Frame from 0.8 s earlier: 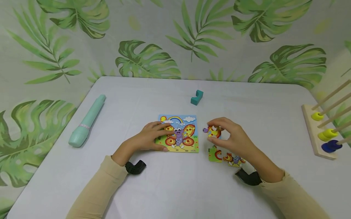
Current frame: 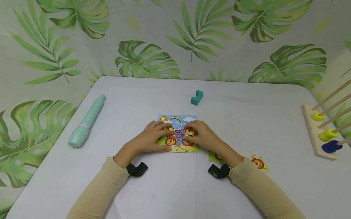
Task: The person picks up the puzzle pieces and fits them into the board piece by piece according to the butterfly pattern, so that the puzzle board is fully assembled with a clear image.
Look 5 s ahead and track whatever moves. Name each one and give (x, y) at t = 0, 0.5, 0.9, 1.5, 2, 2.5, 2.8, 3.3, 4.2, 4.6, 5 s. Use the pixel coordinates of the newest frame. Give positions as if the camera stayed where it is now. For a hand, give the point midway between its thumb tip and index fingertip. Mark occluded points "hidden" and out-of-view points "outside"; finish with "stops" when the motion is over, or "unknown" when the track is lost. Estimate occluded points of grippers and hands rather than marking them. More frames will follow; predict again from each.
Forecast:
right hand: (186, 133) (184, 132) (184, 132) (188, 128) (190, 127) (191, 126) (192, 125) (204, 125) (217, 151) stops

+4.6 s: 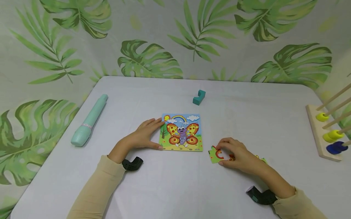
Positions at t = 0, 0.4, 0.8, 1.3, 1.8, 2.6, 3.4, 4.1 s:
green corner puzzle piece: (217, 155) (216, 154) (205, 150) (177, 142) (171, 140) stops
right hand: (220, 156) (219, 154) (207, 149) (179, 138) (172, 139) stops

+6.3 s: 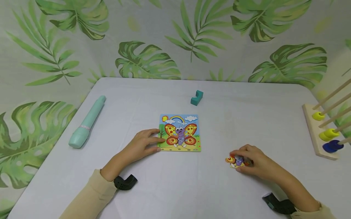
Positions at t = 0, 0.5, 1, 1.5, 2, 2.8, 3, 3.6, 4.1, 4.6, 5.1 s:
purple butterfly-body puzzle piece: (237, 161) (223, 153) (188, 142) (180, 143) stops
right hand: (234, 161) (221, 153) (187, 141) (179, 142) (177, 142) (182, 137) (182, 136) (182, 136) (183, 136) (209, 131) (251, 149)

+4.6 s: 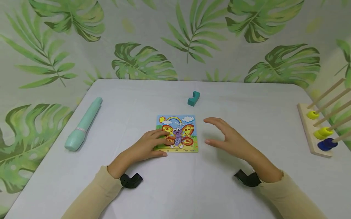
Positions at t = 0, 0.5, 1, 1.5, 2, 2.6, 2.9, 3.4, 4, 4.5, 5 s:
red lower-wing puzzle piece: (256, 163) (256, 163) (256, 163) (256, 164) (250, 158) (203, 145) (191, 142) stops
right hand: (206, 131) (247, 148) (253, 160) (253, 163) (247, 157) (204, 144) (191, 140) (186, 140) (188, 140) (189, 140) (192, 138)

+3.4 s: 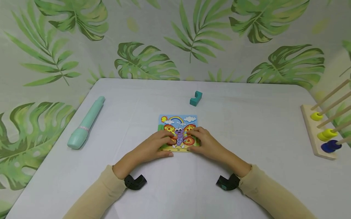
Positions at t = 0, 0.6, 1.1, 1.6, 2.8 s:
butterfly puzzle board: (178, 133) (178, 133) (178, 133) (179, 134) (195, 141)
right hand: (188, 140) (190, 139) (190, 140) (193, 138) (207, 140)

